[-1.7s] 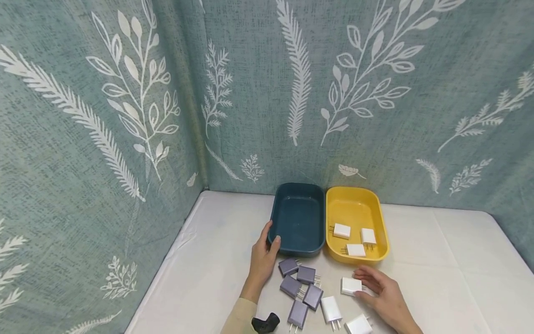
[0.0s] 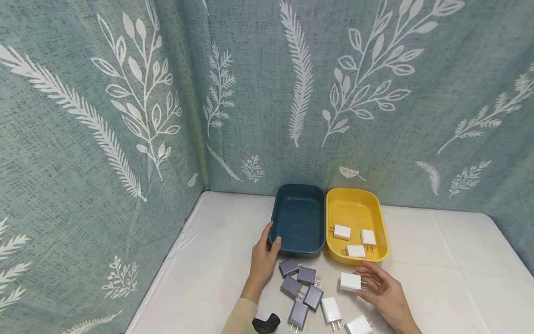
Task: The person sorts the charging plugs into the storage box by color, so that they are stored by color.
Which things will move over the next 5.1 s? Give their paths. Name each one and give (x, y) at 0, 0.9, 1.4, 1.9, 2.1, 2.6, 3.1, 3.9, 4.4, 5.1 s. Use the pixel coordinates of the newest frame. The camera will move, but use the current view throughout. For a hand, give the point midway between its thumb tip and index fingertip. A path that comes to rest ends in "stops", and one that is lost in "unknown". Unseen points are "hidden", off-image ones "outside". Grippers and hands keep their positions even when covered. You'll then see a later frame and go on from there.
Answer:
white charging plug: (350, 282) (353, 274) (356, 267) (357, 260) (359, 256) (363, 249) (364, 245) (366, 238) (366, 235) (372, 231)
right hand: (345, 273) (349, 268) (351, 261) (354, 254) (354, 252) (357, 246) (360, 242) (362, 235) (362, 232) (366, 228)

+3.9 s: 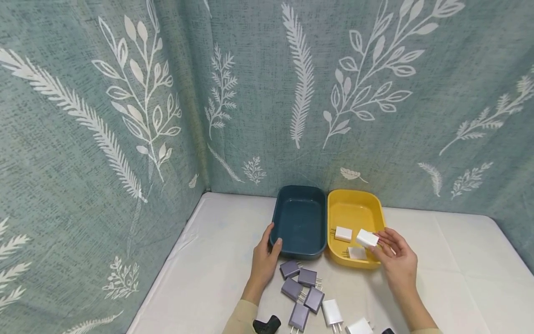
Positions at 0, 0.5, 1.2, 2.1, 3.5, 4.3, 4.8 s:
white charging plug: (367, 239) (367, 236) (373, 232) (370, 222) (356, 228) stops
right hand: (363, 236) (363, 233) (367, 230) (365, 219) (366, 212) (366, 218) (363, 223)

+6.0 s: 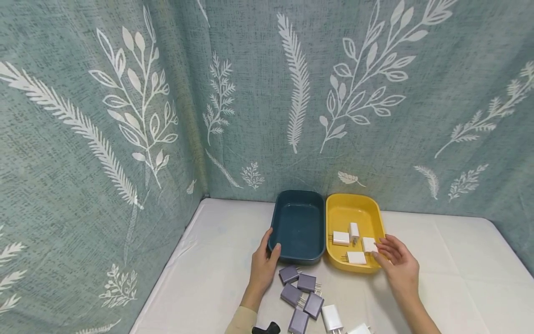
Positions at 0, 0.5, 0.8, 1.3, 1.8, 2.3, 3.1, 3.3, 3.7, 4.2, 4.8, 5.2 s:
right hand: (365, 241) (366, 246) (364, 248) (364, 254) (356, 261) (347, 270) (327, 288) (325, 290) (320, 300) (320, 303) (321, 298) (323, 294)

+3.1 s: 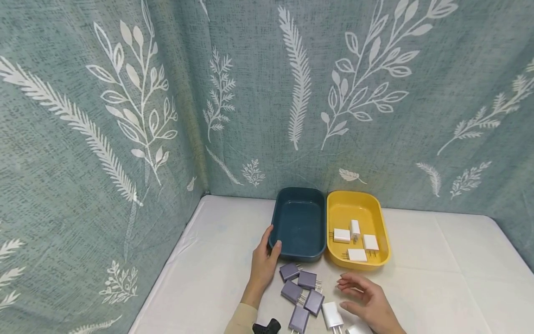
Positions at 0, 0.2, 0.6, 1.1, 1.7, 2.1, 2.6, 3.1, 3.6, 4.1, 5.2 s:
white charging plug: (332, 315) (332, 315) (332, 315) (332, 314) (332, 311) (333, 307) (341, 294) (342, 289) (343, 283) (345, 278) (350, 260)
right hand: (327, 285) (325, 287) (320, 297) (320, 301) (322, 295) (324, 291) (332, 281) (335, 277) (337, 272) (341, 268) (346, 253)

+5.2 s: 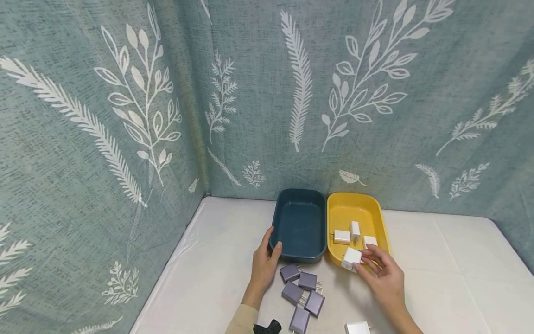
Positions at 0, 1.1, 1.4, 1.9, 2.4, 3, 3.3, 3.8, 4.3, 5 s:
white charging plug: (351, 259) (350, 243) (348, 242) (342, 249) stops
right hand: (347, 253) (344, 238) (342, 236) (341, 234) (343, 236) (342, 244) (341, 249) (339, 260) (339, 267) (336, 281)

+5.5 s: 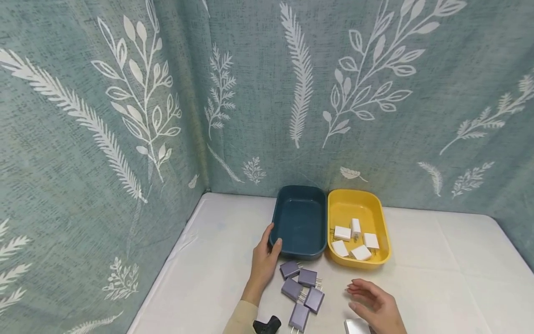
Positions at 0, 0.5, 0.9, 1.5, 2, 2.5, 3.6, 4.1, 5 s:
white charging plug: (357, 328) (357, 328) (357, 325) (356, 315) (356, 311) (357, 307) (356, 298) (360, 291) (367, 275)
right hand: (336, 287) (334, 297) (336, 304) (340, 296) (346, 295) (347, 293) (349, 286) (356, 281) (364, 267)

